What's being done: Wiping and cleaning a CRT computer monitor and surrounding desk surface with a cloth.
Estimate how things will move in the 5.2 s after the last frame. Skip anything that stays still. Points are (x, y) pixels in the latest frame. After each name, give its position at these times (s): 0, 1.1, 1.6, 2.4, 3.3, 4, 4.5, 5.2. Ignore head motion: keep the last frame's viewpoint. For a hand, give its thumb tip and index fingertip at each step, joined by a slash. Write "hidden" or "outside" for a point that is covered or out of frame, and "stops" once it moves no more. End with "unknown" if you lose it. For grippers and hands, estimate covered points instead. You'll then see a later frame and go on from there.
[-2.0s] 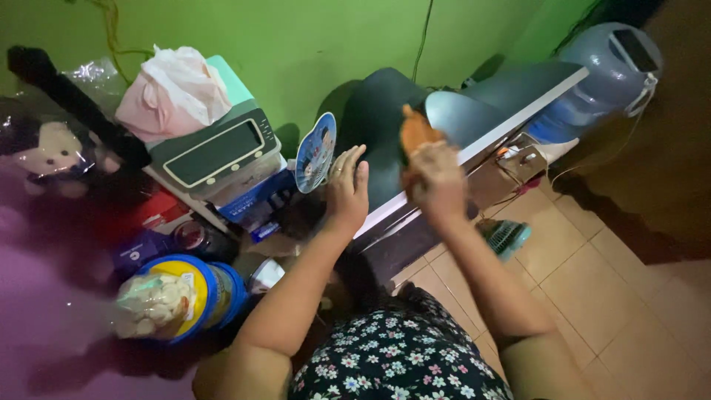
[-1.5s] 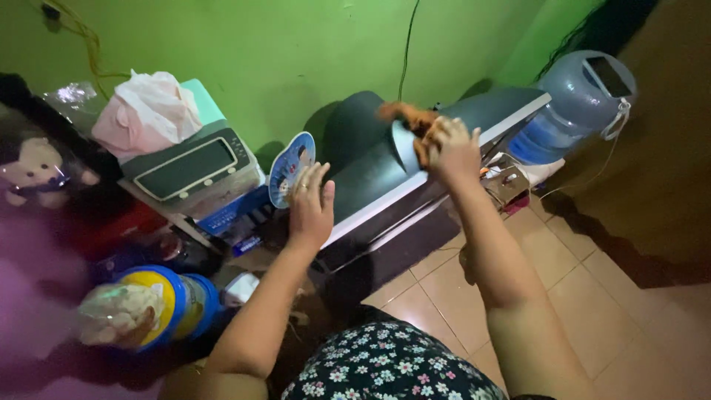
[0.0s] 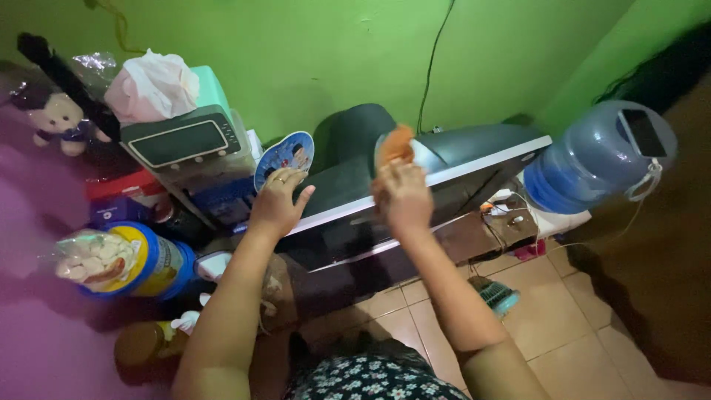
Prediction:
orange cloth: (394, 151) (371, 158) (351, 152) (335, 179) (406, 165) (396, 142) (440, 150) (329, 180)
left hand: (311, 188)/(304, 174) (308, 189)/(301, 164) (307, 188)/(299, 161) (306, 186)/(299, 164) (309, 186)/(304, 167) (306, 185)/(300, 168) (305, 186)/(301, 168) (285, 198)/(279, 162)
right hand: (388, 189)/(385, 167) (358, 173)/(370, 156) (339, 171)/(345, 162) (331, 208)/(338, 190) (405, 179)/(418, 164) (386, 136)/(397, 132) (437, 153)/(449, 147) (320, 198)/(324, 188)

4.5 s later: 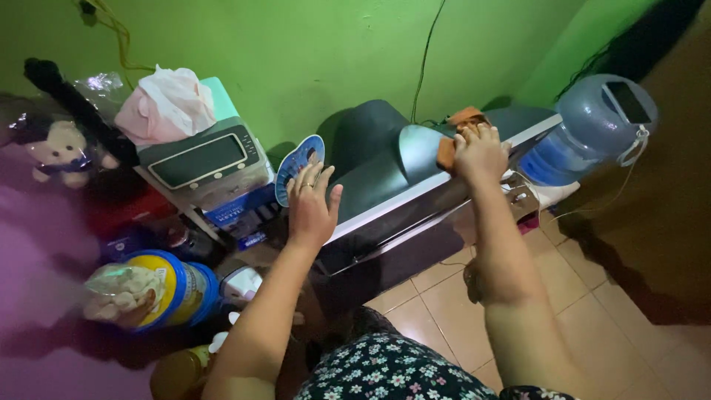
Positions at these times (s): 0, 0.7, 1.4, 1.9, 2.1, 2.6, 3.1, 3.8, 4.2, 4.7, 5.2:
orange cloth: (459, 133) (354, 176) (385, 175) (380, 177) (324, 198) (353, 173) (375, 190) (356, 245) (356, 261) (313, 292) (321, 255)
left hand: (340, 185)/(331, 167) (331, 200)/(318, 163) (285, 234)/(287, 212) (278, 247)/(277, 226) (288, 250)/(287, 230) (313, 258)/(305, 233) (314, 260)/(307, 236) (295, 254)/(292, 239) (317, 256)/(319, 250) (278, 246)/(284, 237) (328, 259)/(307, 234)
right hand: (457, 136)/(466, 129) (348, 196)/(349, 186) (375, 207)/(376, 190) (369, 187)/(373, 175) (315, 205)/(318, 195) (344, 178)/(346, 172) (380, 204)/(375, 191) (368, 234)/(355, 216) (391, 224)/(357, 223) (341, 277)/(339, 261) (311, 247)/(312, 227)

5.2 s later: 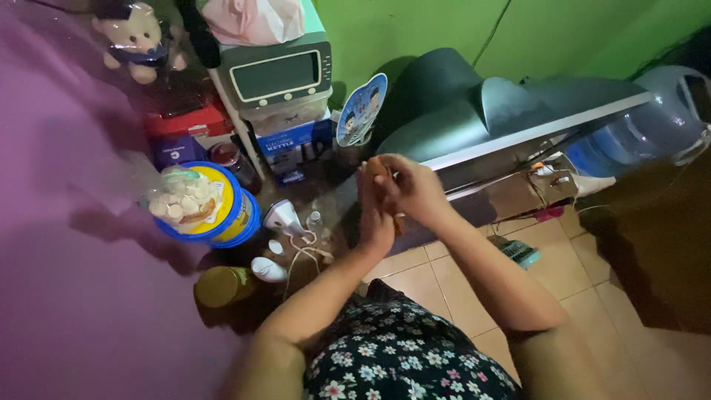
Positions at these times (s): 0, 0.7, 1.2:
orange cloth: (383, 189) (373, 182) (359, 193)
left hand: (389, 194)/(367, 168) (372, 184)/(374, 170) (362, 194)/(371, 199)
right hand: (378, 178)/(381, 159) (413, 145)/(414, 130) (409, 144)/(409, 125)

